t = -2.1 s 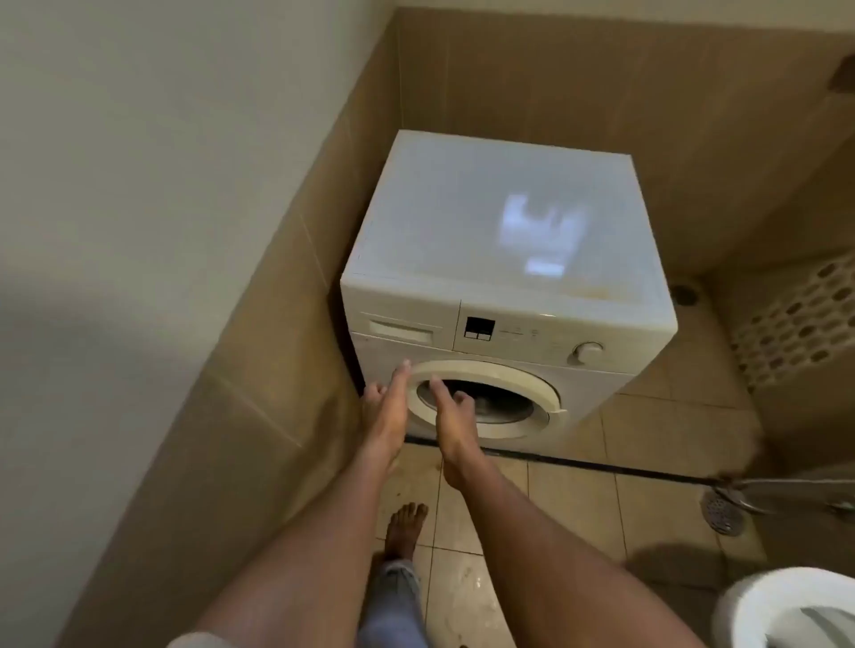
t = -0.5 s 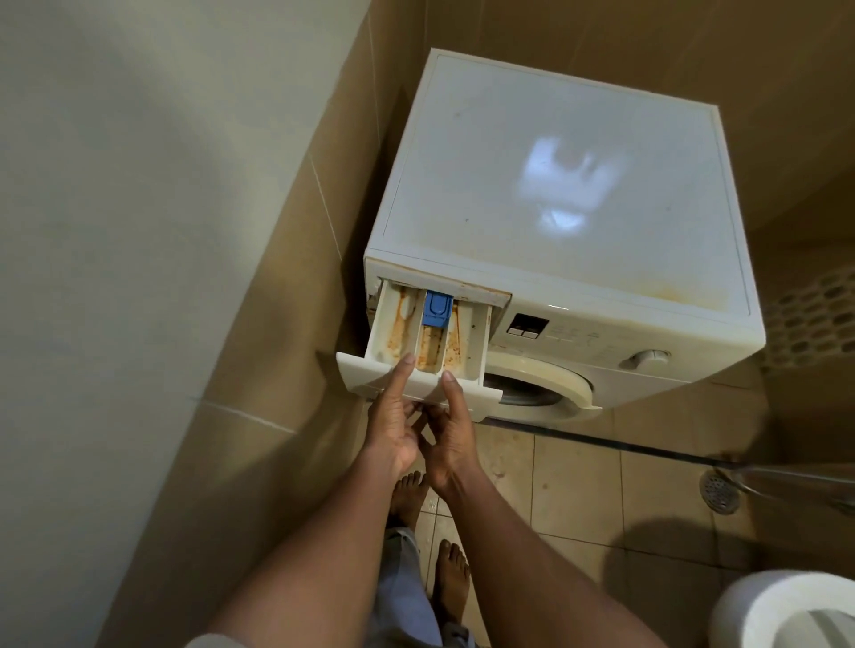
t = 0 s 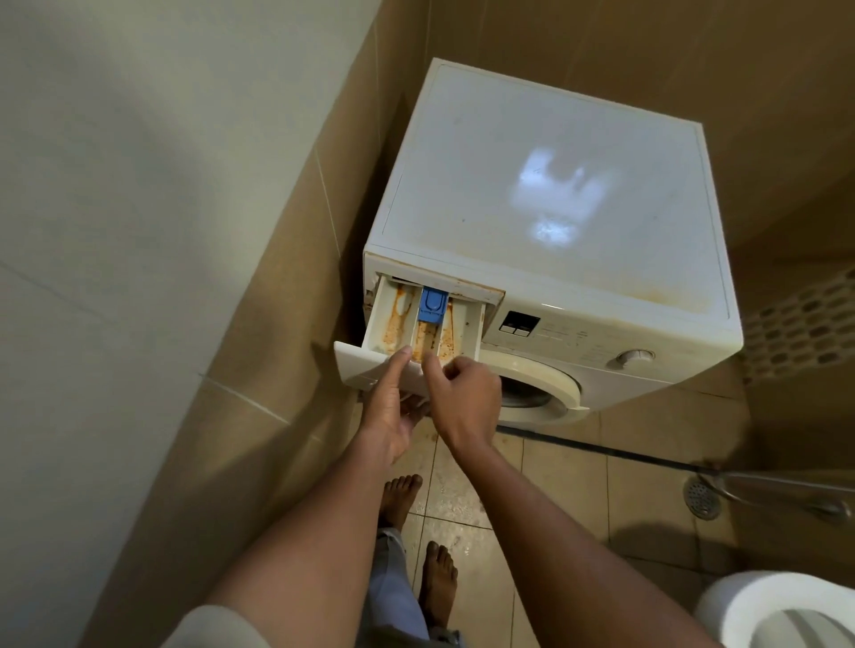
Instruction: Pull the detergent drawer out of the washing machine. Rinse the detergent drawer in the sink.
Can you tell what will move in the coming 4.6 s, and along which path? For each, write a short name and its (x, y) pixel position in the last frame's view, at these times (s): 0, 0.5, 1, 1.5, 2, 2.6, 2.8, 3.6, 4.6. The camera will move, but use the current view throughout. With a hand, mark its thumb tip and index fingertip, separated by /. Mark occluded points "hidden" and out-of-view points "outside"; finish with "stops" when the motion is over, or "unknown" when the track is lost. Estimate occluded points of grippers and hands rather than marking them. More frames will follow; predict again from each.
white detergent drawer with blue insert: (419, 337) (415, 333) (413, 343) (437, 412) (680, 533) outside outside hidden hidden
left hand: (416, 355)/(406, 365) (410, 356)/(403, 363) (412, 380)/(407, 380) (419, 474)/(418, 446) (636, 621)/(600, 562) outside outside unknown
right hand: (430, 349)/(430, 378) (428, 346)/(433, 301) (422, 362)/(431, 313) (480, 426)/(508, 395) (672, 571)/(658, 543) outside outside unknown

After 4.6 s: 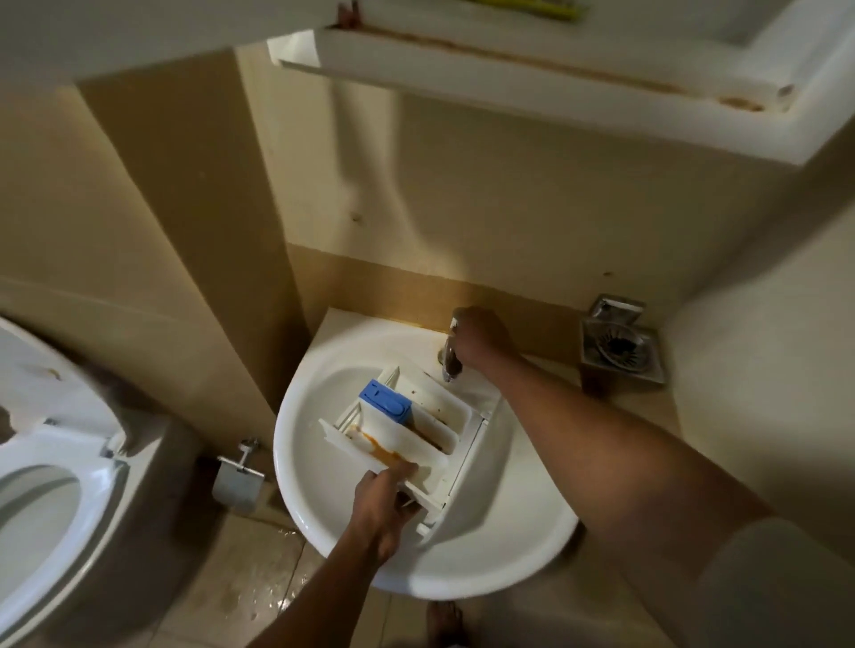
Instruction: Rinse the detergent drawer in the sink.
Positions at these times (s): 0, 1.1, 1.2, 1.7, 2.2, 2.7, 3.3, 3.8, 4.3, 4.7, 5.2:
white detergent drawer with blue insert: (414, 438) (431, 471) (432, 468) (425, 437) (438, 454) (451, 458) (452, 454) (467, 421) (437, 434) (408, 437) (427, 471)
left hand: (416, 477)/(412, 467) (431, 492)/(431, 502) (432, 491)/(430, 503) (435, 466)/(426, 460) (402, 467)/(409, 465) (410, 387)/(411, 427) (343, 368)/(369, 400) (431, 407)/(430, 405) (405, 413)/(393, 391) (413, 403)/(370, 372) (353, 399)/(347, 428)
right hand: (457, 338)/(457, 328) (472, 325)/(469, 327) (473, 324)/(470, 325) (472, 325)/(468, 324) (463, 380)/(474, 378) (497, 467)/(501, 471) (480, 481)/(486, 482) (465, 447)/(483, 452) (454, 460)/(471, 461) (425, 475)/(429, 467) (475, 492)/(467, 478)

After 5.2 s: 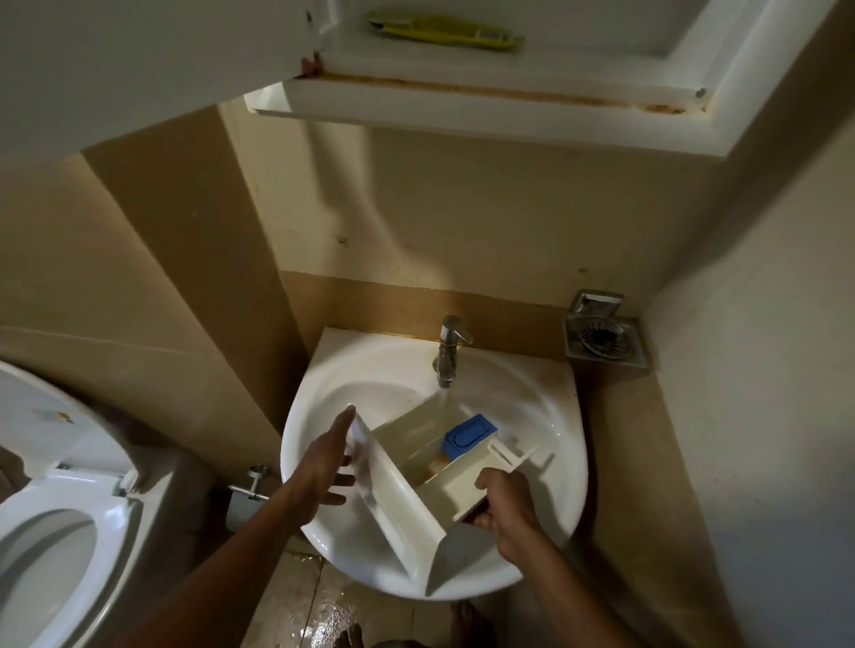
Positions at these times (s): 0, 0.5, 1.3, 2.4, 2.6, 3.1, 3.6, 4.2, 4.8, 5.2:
white detergent drawer with blue insert: (430, 474) (447, 467) (414, 441) (410, 440) (406, 444) (406, 444) (413, 449) (458, 442) (468, 442) (477, 438)
left hand: (353, 411)/(350, 441) (382, 452)/(383, 460) (410, 476)/(406, 466) (410, 471)/(407, 467) (402, 470)/(400, 469) (400, 470)/(399, 468) (409, 481)/(407, 476) (409, 480)/(411, 495) (427, 459)/(438, 458) (424, 457)/(433, 455)
right hand: (478, 490)/(470, 478) (481, 433)/(477, 437) (453, 413)/(457, 414) (430, 392)/(426, 389) (421, 426)/(413, 426) (415, 413)/(410, 414) (454, 448)/(455, 428) (454, 418)/(495, 380) (445, 409)/(497, 374) (484, 403)/(514, 389)

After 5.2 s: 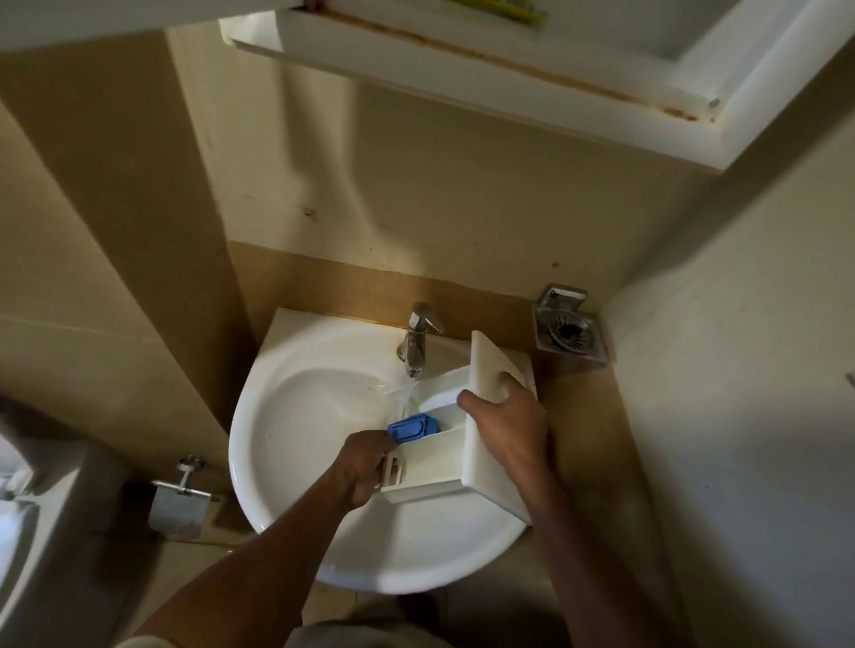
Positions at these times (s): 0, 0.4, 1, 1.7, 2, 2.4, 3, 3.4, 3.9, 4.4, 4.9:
white detergent drawer with blue insert: (449, 430) (446, 420) (422, 420) (392, 436) (390, 439) (404, 462) (413, 419) (425, 406) (414, 420) (405, 466) (439, 451)
left hand: (391, 450)/(400, 447) (376, 414)/(385, 408) (359, 419)/(366, 411) (330, 411)/(332, 403) (342, 387)/(323, 404) (355, 445)/(354, 441) (379, 423)/(381, 427) (394, 397)/(395, 411) (379, 418)/(371, 418) (342, 465)/(353, 466) (400, 441)/(415, 464)
right hand: (463, 396)/(489, 382) (495, 406)/(491, 393) (456, 421)/(481, 393) (446, 434)/(438, 434) (447, 438)/(435, 437) (423, 403)/(425, 380) (437, 368)/(434, 367) (443, 362)/(441, 357) (446, 370)/(445, 370) (470, 413)/(465, 408) (503, 391)/(509, 399)

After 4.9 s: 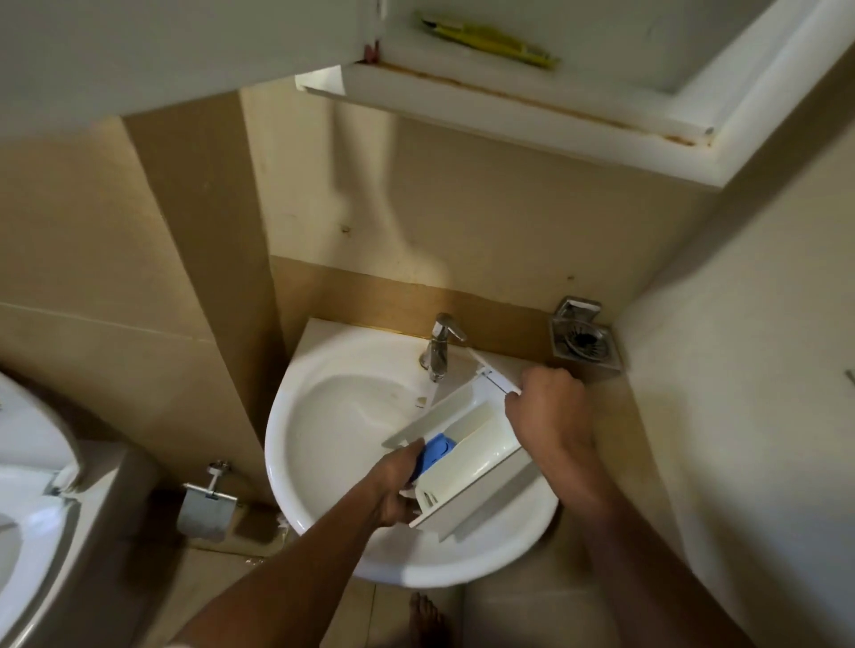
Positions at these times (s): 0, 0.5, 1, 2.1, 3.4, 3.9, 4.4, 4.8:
white detergent drawer with blue insert: (461, 448) (459, 426) (477, 427) (416, 441) (408, 440) (403, 442) (404, 441) (419, 437)
left hand: (423, 440)/(437, 463) (440, 436)/(450, 446) (447, 443)/(446, 444) (373, 434)/(366, 435) (388, 374)/(370, 364) (376, 388)/(371, 399) (378, 383)/(373, 392) (399, 375)/(384, 373)
right hand: (521, 390)/(526, 398) (459, 421)/(472, 403) (479, 430)/(516, 381) (469, 451)/(463, 426) (430, 387)/(428, 377) (417, 431)/(410, 436) (426, 454)/(411, 436) (447, 450)/(437, 447)

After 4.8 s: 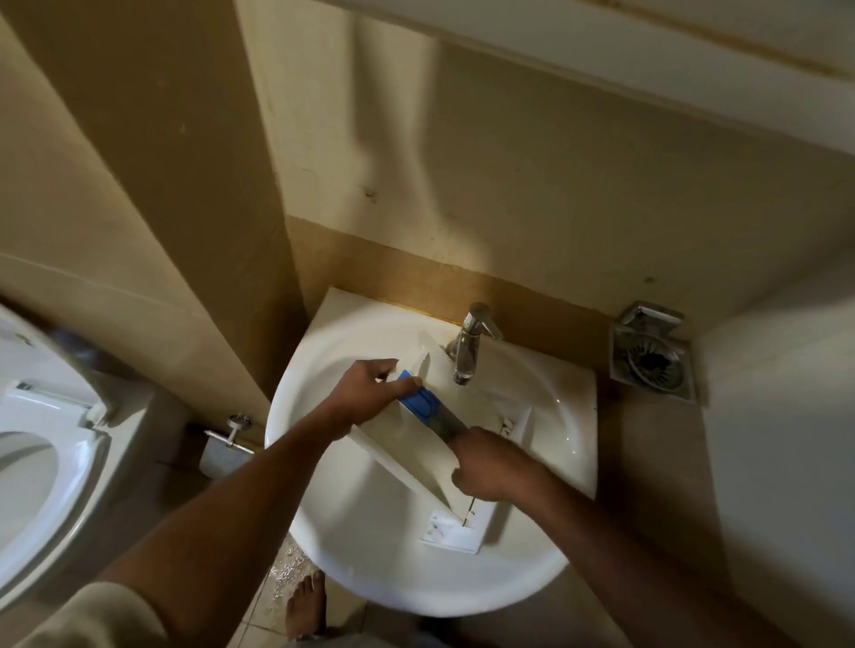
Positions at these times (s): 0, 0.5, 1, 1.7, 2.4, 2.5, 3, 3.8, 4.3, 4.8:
white detergent drawer with blue insert: (433, 445) (429, 444) (432, 442) (436, 444) (442, 444) (441, 444) (442, 446) (442, 444) (441, 442) (458, 451)
left hand: (418, 373)/(403, 363) (420, 372)/(406, 363) (416, 375)/(409, 366) (419, 374)/(413, 368) (425, 374)/(417, 371) (426, 375)/(418, 368) (426, 377)/(421, 383) (426, 376)/(423, 371) (421, 370)/(420, 376) (420, 392)/(414, 416)
right hand: (462, 466)/(451, 458) (435, 445)/(420, 432) (466, 455)/(443, 428) (490, 462)/(463, 443) (486, 467)/(471, 462) (485, 459)/(449, 438) (463, 478)/(431, 442) (485, 468)/(454, 451) (461, 476)/(477, 480) (496, 430)/(508, 430)

